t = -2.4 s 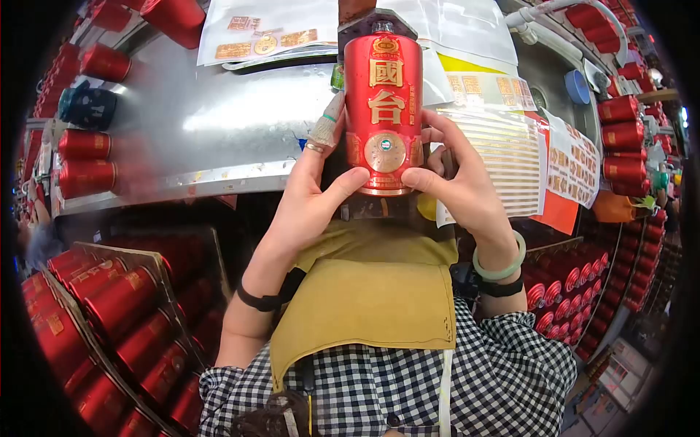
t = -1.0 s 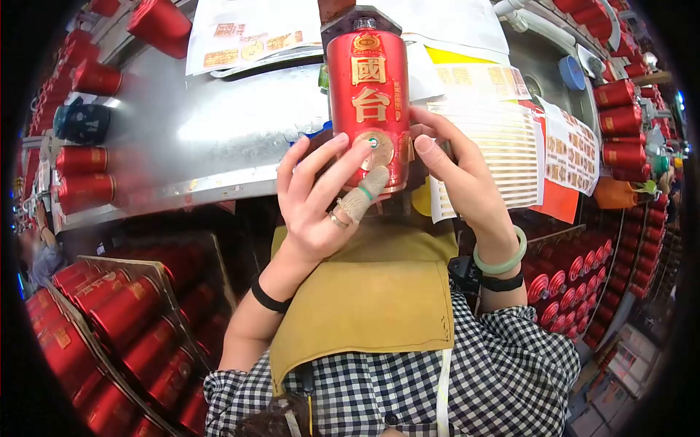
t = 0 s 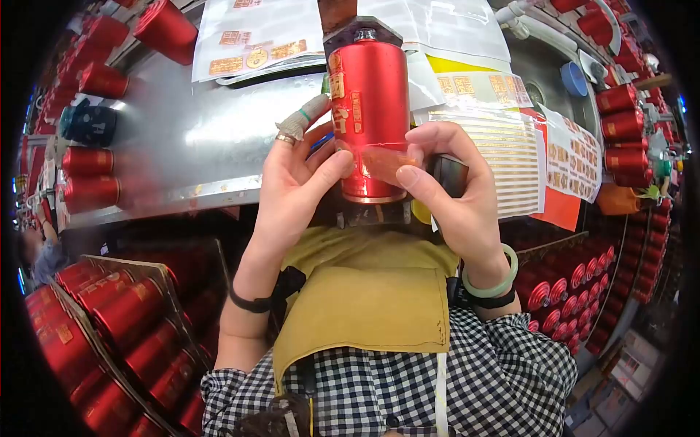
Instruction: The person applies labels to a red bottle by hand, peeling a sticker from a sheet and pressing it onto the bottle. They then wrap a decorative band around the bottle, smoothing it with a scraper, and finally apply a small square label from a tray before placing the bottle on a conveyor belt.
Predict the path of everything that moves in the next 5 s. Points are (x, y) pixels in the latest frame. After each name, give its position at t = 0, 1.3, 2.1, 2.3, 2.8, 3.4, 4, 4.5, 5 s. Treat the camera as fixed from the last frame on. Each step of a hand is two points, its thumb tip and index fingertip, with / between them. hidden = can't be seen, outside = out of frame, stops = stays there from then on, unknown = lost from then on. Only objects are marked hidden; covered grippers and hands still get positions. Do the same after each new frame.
left hand: (346, 151)/(323, 97) (356, 158)/(325, 94) (357, 157)/(322, 91) (359, 155)/(322, 92) (356, 152)/(322, 89) (355, 151)/(320, 85) (373, 153)/(325, 89) (380, 157)/(330, 94) (380, 154)/(341, 92)
right hand: (402, 171)/(407, 141) (402, 161)/(405, 129) (410, 156)/(409, 133) (409, 158)/(411, 132) (408, 156)/(410, 132) (409, 158)/(412, 133) (410, 155)/(414, 131) (412, 156)/(417, 132) (418, 150)/(423, 127)

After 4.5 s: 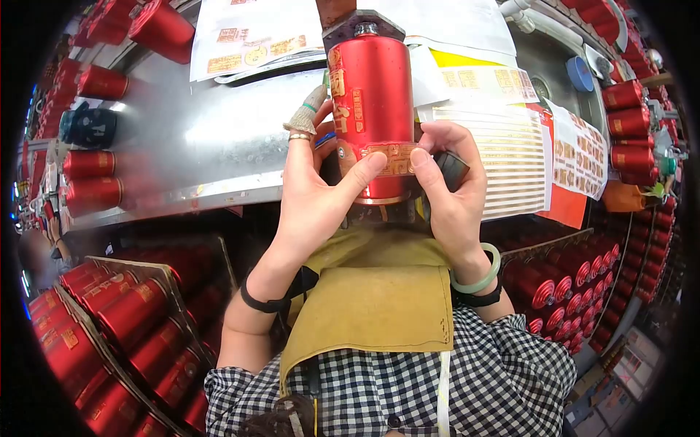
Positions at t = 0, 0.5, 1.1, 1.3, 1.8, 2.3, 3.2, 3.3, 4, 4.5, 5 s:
dark flat scraper: (451, 169) (452, 163) (437, 151) (438, 150) (437, 148) (428, 163) (442, 154) (452, 152) (458, 117) (452, 110) (428, 100)
gold decorative band label: (392, 160) (391, 160) (383, 161) (384, 161) (384, 162) (388, 161) (395, 161) (398, 160) (407, 158) stops
left hand: (381, 158)/(329, 92) (381, 155)/(340, 90) (378, 152)/(344, 87) (379, 153)/(345, 88) (379, 142)/(345, 85) (376, 142)/(342, 86) (391, 192)/(385, 139) (390, 191)/(391, 143) (377, 191)/(385, 138) (369, 188)/(362, 138) (363, 189)/(362, 157)
right hand: (414, 156)/(420, 131) (421, 149)/(426, 125) (396, 152)/(409, 113) (396, 158)/(406, 114) (408, 146)/(413, 114) (429, 150)/(431, 132) (454, 138)/(448, 123) (461, 139)/(452, 123) (468, 126)/(477, 90) (462, 119)/(466, 90) (452, 111)/(439, 86)

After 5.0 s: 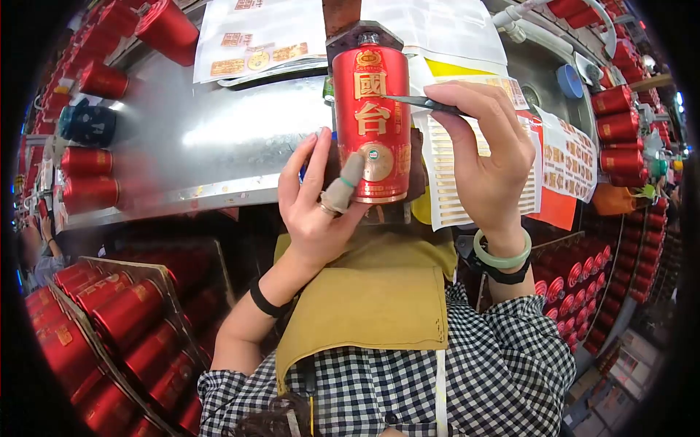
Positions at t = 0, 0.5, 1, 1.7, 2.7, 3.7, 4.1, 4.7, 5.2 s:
dark flat scraper: (424, 103) (369, 170) (391, 120) (400, 106) (378, 174) (470, 121) (425, 88) (356, 141) (351, 227)
gold decorative band label: (404, 158) (395, 160) (387, 161) (385, 161) (359, 156) (387, 161) (389, 161) (393, 162) (396, 162)
left hand: (360, 189)/(361, 157) (387, 188)/(329, 117) (366, 189)/(328, 125) (392, 194)/(326, 115) (366, 194)/(330, 125) (369, 190)/(368, 157) (376, 190)/(335, 123) stops
right hand: (446, 113)/(436, 90) (393, 186)/(379, 168) (419, 134)/(406, 123) (433, 118)/(421, 104) (406, 193)/(387, 191) (469, 123)/(482, 103) (433, 94)/(427, 73) (390, 149)/(369, 147) (386, 233)/(367, 237)

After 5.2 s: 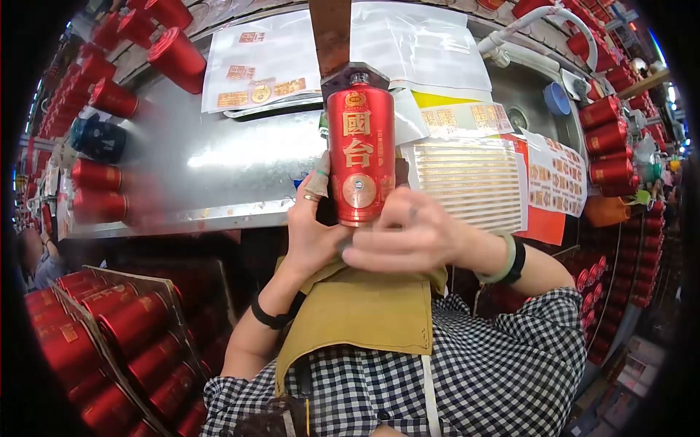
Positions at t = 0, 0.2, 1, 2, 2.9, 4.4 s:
dark flat scraper: (346, 245) (388, 142) (419, 150) (370, 232) (378, 142) (407, 237)
left hand: (366, 215)/(329, 155) (365, 212)/(334, 153) (359, 212)/(338, 162) (353, 214)/(337, 173) (372, 215)/(332, 162) (359, 218)/(352, 206)
right hand: (377, 250)/(359, 253) (399, 146)/(399, 128) (423, 156)/(424, 138) (398, 231)/(382, 223) (392, 150)/(393, 134) (412, 220)/(416, 209)

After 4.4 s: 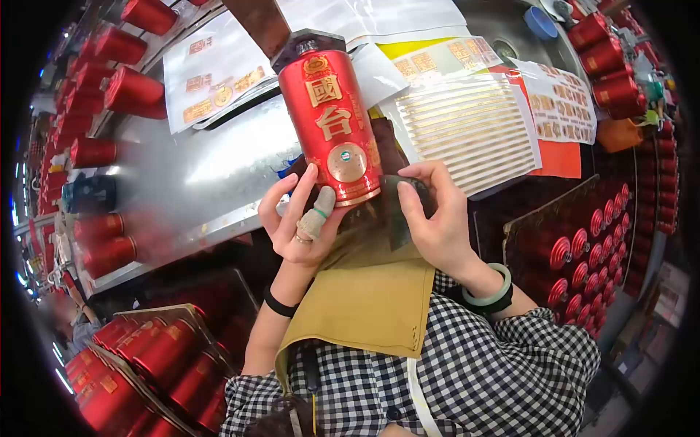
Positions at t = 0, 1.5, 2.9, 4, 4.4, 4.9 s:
dark flat scraper: (402, 205) (338, 114) (336, 113) hidden hidden hidden
gold decorative band label: (373, 152) (352, 160) hidden hidden hidden hidden
left hand: (345, 196)/(331, 186) (357, 188)/(297, 139) (371, 187)/(289, 134) (354, 187)/(306, 140) (354, 194)/(304, 142) (369, 187)/(286, 134)
right hand: (404, 185)/(405, 171) (375, 124)/(354, 120) (365, 120)/(342, 103) (344, 220)/(318, 221) (359, 224)/(342, 224) (370, 232)/(346, 231)

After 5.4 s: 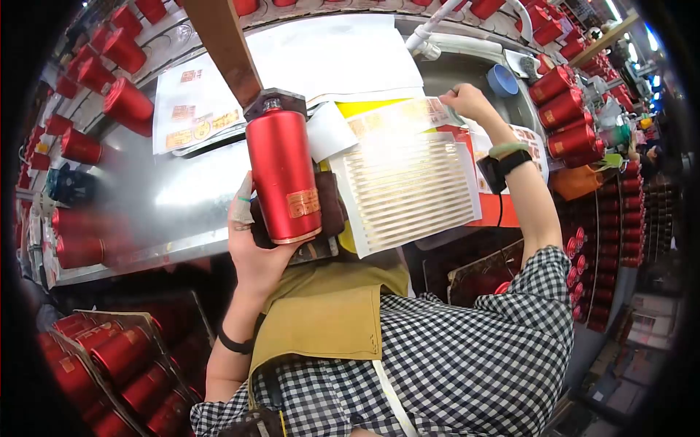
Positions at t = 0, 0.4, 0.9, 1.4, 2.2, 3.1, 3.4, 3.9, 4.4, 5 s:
dark flat scraper: hidden hidden (442, 84) (343, 153) (324, 156) (316, 131) (321, 132) (319, 133) stops
small square gold label: (450, 108) (441, 98) (419, 88) (294, 165) (278, 167) stops
left hand: (314, 232)/(256, 174) (309, 230)/(253, 175) (307, 229)/(246, 177) (303, 244)/(257, 174) (257, 177)/(252, 147) (284, 177)/(257, 140) (252, 162)/(253, 142) (281, 178)/(256, 141) (262, 166)/(257, 142) (267, 168)/(252, 140)
right hand: (437, 97)/(451, 99) (437, 95)/(448, 93) (421, 86)/(428, 85) (303, 166)/(310, 159) (283, 165)/(289, 162) (274, 140)/(298, 131) (282, 127)/(297, 127) (275, 146)/(298, 131) (271, 141)/(293, 132) (273, 139)/(293, 131)

